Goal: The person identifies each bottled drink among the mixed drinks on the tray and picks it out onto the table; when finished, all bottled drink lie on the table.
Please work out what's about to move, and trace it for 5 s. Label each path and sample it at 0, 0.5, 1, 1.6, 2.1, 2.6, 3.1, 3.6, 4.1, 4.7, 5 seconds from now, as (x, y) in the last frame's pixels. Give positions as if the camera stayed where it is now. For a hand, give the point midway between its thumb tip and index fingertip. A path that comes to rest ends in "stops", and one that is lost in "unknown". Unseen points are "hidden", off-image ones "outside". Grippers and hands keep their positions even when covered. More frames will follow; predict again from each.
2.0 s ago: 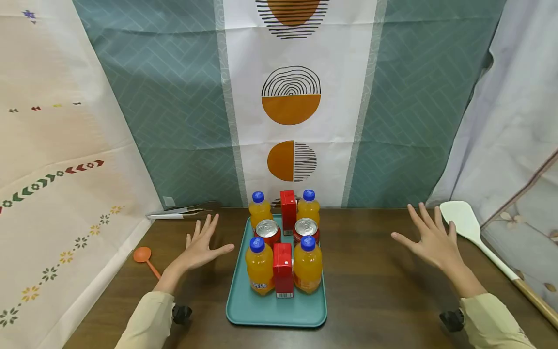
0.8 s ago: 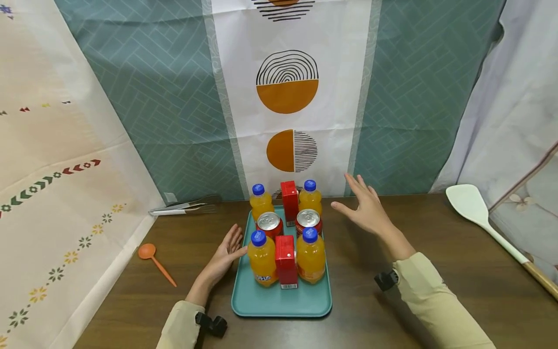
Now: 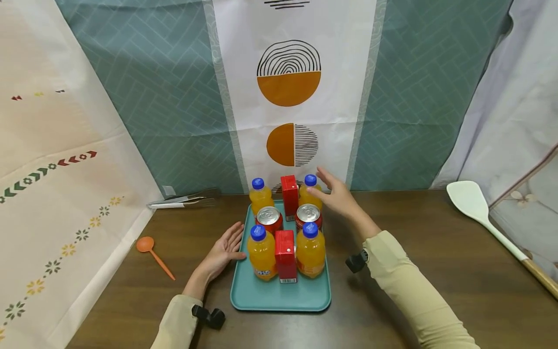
orange soda bottle with blue cap: (310, 195) (310, 194) (310, 194) (310, 195) (316, 188) (343, 182) (385, 191) (414, 200) stops
right hand: (311, 177) (304, 185) (305, 184) (305, 185) (314, 170) (342, 161) (386, 166) (418, 174) (423, 177) (416, 178) (417, 167)

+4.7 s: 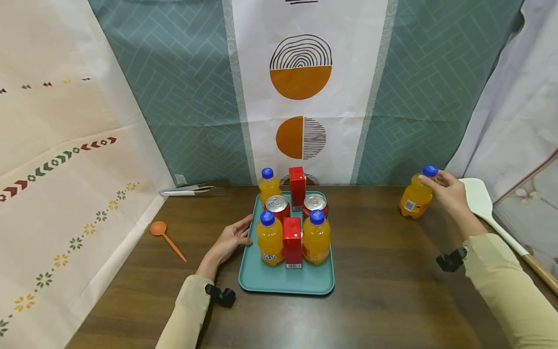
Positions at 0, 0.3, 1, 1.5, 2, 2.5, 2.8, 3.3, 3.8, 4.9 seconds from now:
right hand: (421, 174) (422, 162) (417, 138) (383, 132) (338, 149) (316, 191) (311, 208) (308, 221) (309, 221) (314, 229)

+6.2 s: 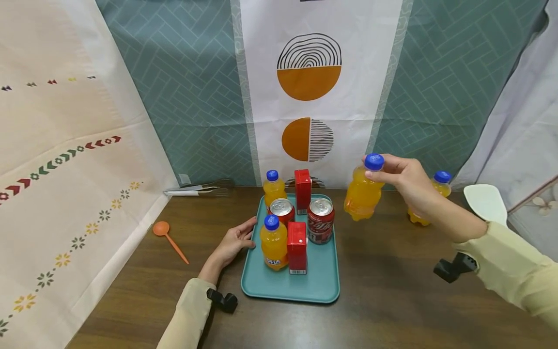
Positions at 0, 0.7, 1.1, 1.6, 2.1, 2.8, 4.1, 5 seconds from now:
orange soda bottle with blue cap: (364, 190) (387, 187) (387, 193) (389, 198) (388, 196) (388, 196) (386, 190) (386, 190)
right hand: (363, 164) (386, 164) (386, 170) (389, 175) (390, 176) (391, 174) (347, 159) (280, 177)

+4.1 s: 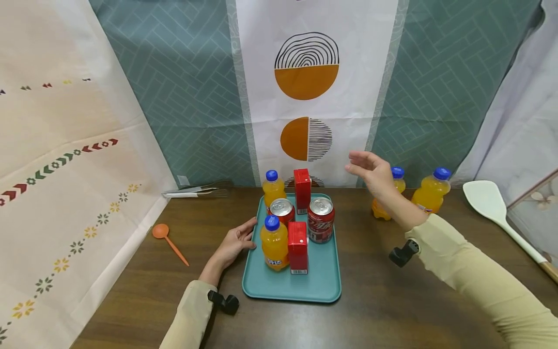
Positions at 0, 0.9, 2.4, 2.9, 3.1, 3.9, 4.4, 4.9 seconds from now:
orange soda bottle with blue cap: (274, 189) (274, 189) (274, 192) (274, 178) (273, 163) (316, 108) (405, 103) (440, 143)
right hand: (346, 158) (279, 177) (264, 180) (266, 158) (266, 140) (318, 74) (418, 66) (460, 110)

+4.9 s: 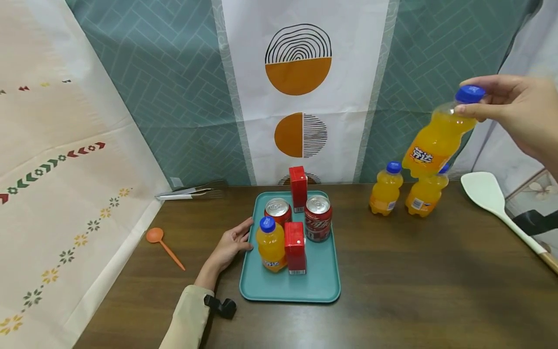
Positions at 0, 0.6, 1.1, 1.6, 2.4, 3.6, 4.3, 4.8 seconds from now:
orange soda bottle with blue cap: (439, 137) (438, 186) (441, 210) (443, 215) stops
right hand: (459, 101) (451, 160) (448, 187) (448, 192) (455, 186) (342, 195) (268, 225) (260, 229)

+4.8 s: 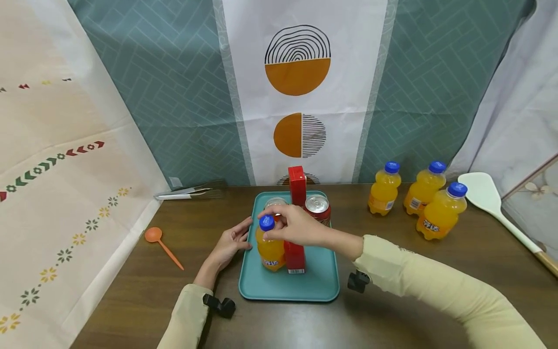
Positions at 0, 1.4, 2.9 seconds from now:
orange soda bottle with blue cap: (270, 244) (263, 221) (402, 207)
right hand: (259, 228) (259, 194) (408, 182)

